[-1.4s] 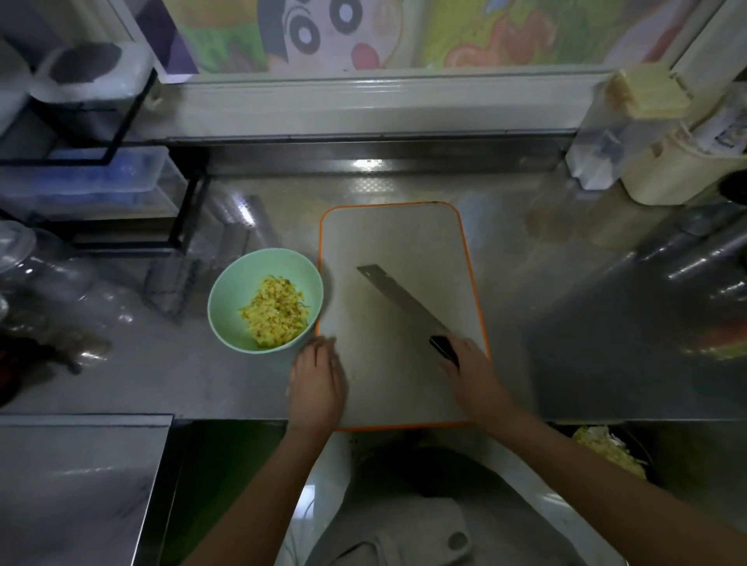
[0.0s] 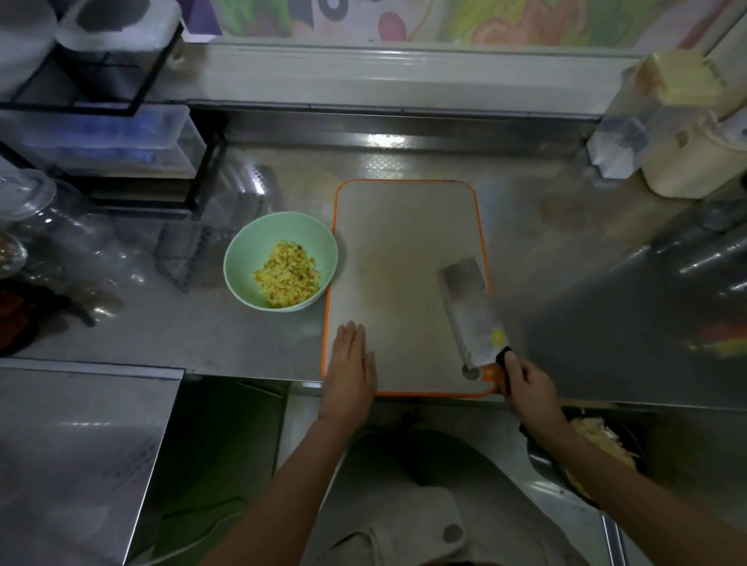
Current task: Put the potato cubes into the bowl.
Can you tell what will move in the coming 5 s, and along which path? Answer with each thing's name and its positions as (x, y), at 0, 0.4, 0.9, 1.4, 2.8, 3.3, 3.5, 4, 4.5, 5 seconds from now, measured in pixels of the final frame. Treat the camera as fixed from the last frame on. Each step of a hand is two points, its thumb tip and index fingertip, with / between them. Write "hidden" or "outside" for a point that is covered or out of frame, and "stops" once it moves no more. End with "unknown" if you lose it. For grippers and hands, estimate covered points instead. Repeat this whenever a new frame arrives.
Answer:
cleaver with black handle: (476, 321) (435, 350) (398, 353) (421, 310) (276, 148) (285, 154) (290, 178) (291, 207) (318, 213) (393, 236)
left hand: (368, 347)/(358, 321) (403, 338)/(396, 312) (366, 324)/(357, 299) (398, 289)/(388, 261) (307, 253)/(302, 225) (280, 251)/(272, 220) (287, 222)/(278, 189) (304, 255)/(292, 232) (303, 248)/(291, 229) (321, 261)/(317, 231)
right hand: (505, 354)/(493, 376) (457, 392)/(451, 408) (407, 402)/(407, 418) (434, 364)/(434, 396) (352, 212)/(352, 236) (358, 227)/(367, 241) (352, 257)/(348, 231) (373, 281)/(352, 251) (395, 277)/(374, 250) (442, 301)/(428, 263)

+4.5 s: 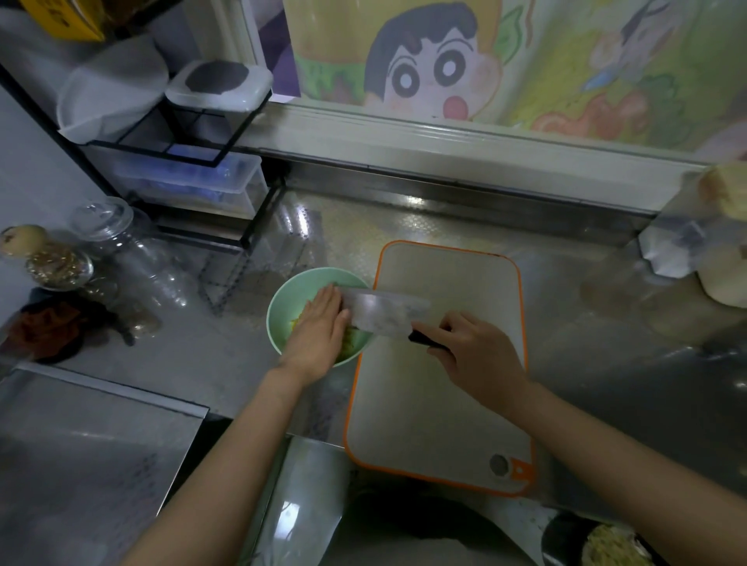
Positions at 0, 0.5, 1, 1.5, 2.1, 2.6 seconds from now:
cleaver with black handle: (389, 315) (446, 326) (415, 325) (415, 325) (415, 325) (450, 341)
left hand: (347, 308)/(337, 285) (364, 327)/(361, 292) (355, 363)/(344, 363) (352, 360)/(340, 360) (342, 347)/(342, 343) (361, 342)/(359, 346)
right hand: (433, 352)/(417, 323) (476, 381)/(466, 338) (331, 326)/(324, 317) (312, 315)/(315, 319) (406, 317)/(392, 318) (448, 385)/(455, 382)

